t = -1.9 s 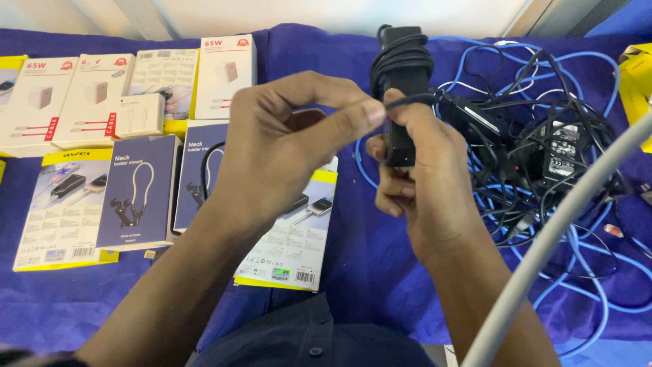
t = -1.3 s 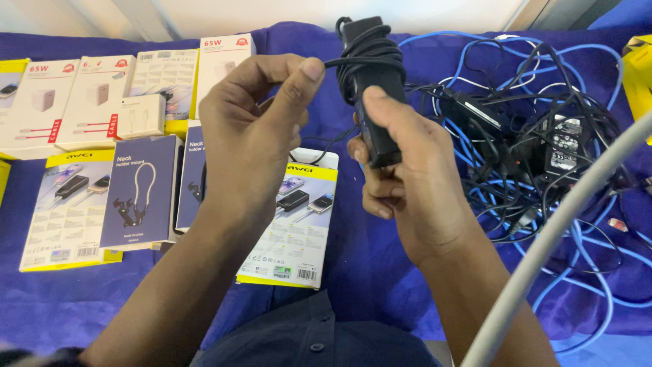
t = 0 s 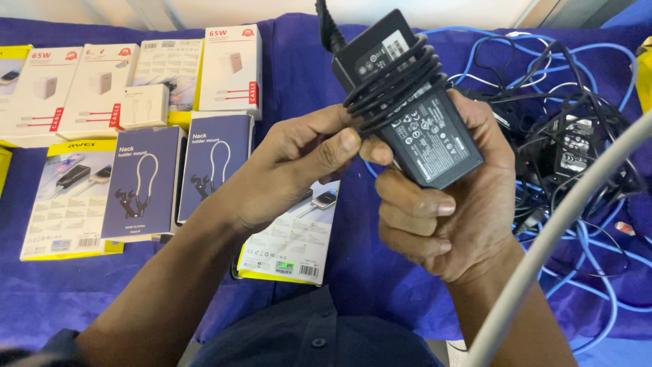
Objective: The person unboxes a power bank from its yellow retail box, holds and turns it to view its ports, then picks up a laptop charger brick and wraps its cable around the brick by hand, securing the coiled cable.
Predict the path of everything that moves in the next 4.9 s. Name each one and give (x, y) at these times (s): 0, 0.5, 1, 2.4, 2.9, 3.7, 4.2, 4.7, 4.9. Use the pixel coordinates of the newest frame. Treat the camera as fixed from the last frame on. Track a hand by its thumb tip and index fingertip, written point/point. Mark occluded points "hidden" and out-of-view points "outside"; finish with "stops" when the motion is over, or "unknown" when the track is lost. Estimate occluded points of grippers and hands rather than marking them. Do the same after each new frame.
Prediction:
black laptop charger brick with cable: (406, 100) (374, 81) (363, 84) (395, 96) (370, 96) (377, 87) (412, 80) (422, 75) (416, 76)
left hand: (351, 140)/(384, 125) (325, 96)/(350, 128) (334, 96)/(347, 123) (356, 122)/(357, 98) (337, 111)/(347, 94) (353, 98)/(345, 83) (373, 109)/(361, 113) (384, 109)/(375, 111) (385, 117)/(376, 120)
right hand: (463, 88)/(389, 153) (436, 75)/(383, 113) (361, 126)/(396, 81) (445, 104)/(388, 124) (432, 93)/(376, 132) (369, 106)/(377, 129) (452, 72)/(403, 122) (468, 69)/(406, 115) (467, 67)/(406, 118)

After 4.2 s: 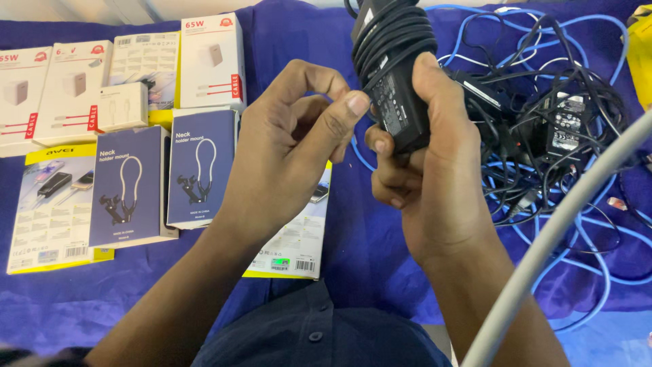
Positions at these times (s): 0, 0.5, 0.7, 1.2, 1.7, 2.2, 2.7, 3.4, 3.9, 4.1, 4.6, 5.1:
black laptop charger brick with cable: (397, 69) (407, 64) (401, 65) (428, 55) (350, 114) (317, 183) (394, 82) (410, 49) (419, 33) (445, 33) (449, 25) (437, 48)
left hand: (358, 102)/(347, 107) (369, 102)/(360, 104) (371, 110)/(362, 114) (351, 106)/(351, 126) (319, 128)/(317, 137) (314, 135)/(316, 133) (375, 91)/(371, 94) (366, 46)/(366, 55) (374, 32)/(373, 39) (372, 50)/(364, 59) (364, 76)/(362, 98) (350, 117)/(350, 110)
right hand: (439, 59)/(391, 113) (454, 55)/(393, 107) (454, 54)/(393, 109) (503, 39)/(412, 99) (398, 96)/(368, 159) (320, 192)/(351, 207) (364, 103)/(411, 102) (376, 75)/(441, 74) (400, 39)/(416, 73) (471, 25)/(442, 84) (538, 18)/(423, 79) (530, 23)/(398, 96)

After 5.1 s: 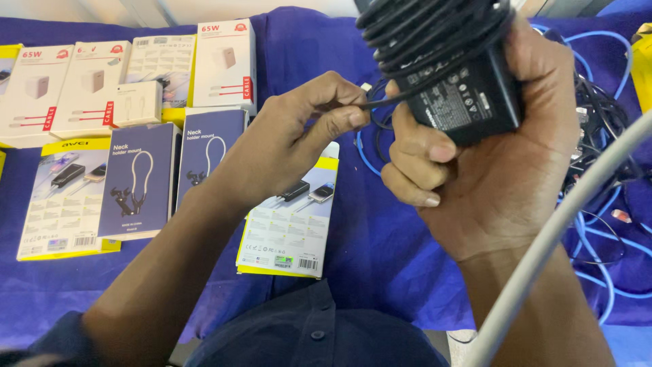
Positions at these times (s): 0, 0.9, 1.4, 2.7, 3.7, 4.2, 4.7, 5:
black laptop charger brick with cable: (446, 49) (318, 175) (397, 87) (431, 32) (398, 55) (403, 55) (402, 58) (407, 49)
left hand: (360, 116)/(360, 109) (326, 131)/(323, 90) (354, 72)/(357, 51) (318, 46)/(315, 47) (335, 3)/(331, 18) (340, 20)/(336, 9) (335, 44)/(335, 0) (335, 38)/(328, 19)
right hand: (537, 26)/(408, 94) (320, 187)/(350, 176) (380, 102)/(442, 96) (528, 20)/(408, 72) (470, 44)/(388, 103) (469, 44)/(404, 110) (464, 48)/(397, 108) (467, 41)/(401, 106)

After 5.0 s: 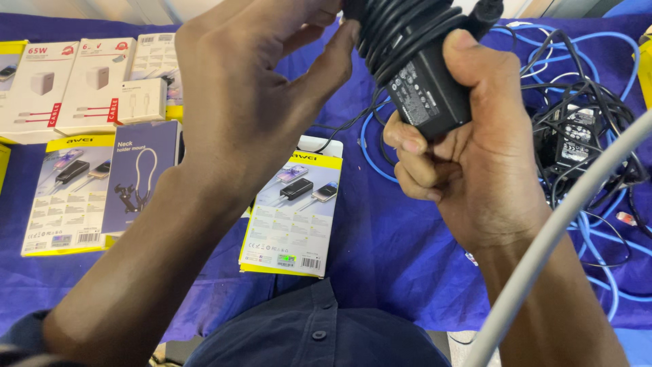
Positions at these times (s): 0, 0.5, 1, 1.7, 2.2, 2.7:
black laptop charger brick with cable: (416, 46) (411, 48) (390, 53) (393, 56) (392, 55) (381, 56)
left hand: (343, 34)/(336, 15) (347, 43)/(338, 15) (316, 44)/(309, 8) (338, 41)/(322, 10) (337, 37)/(324, 4) (323, 31)/(326, 9)
right hand: (477, 38)/(408, 103) (472, 38)/(410, 107) (455, 41)/(398, 115) (460, 50)/(389, 104) (450, 53)/(389, 111) (440, 61)/(388, 120)

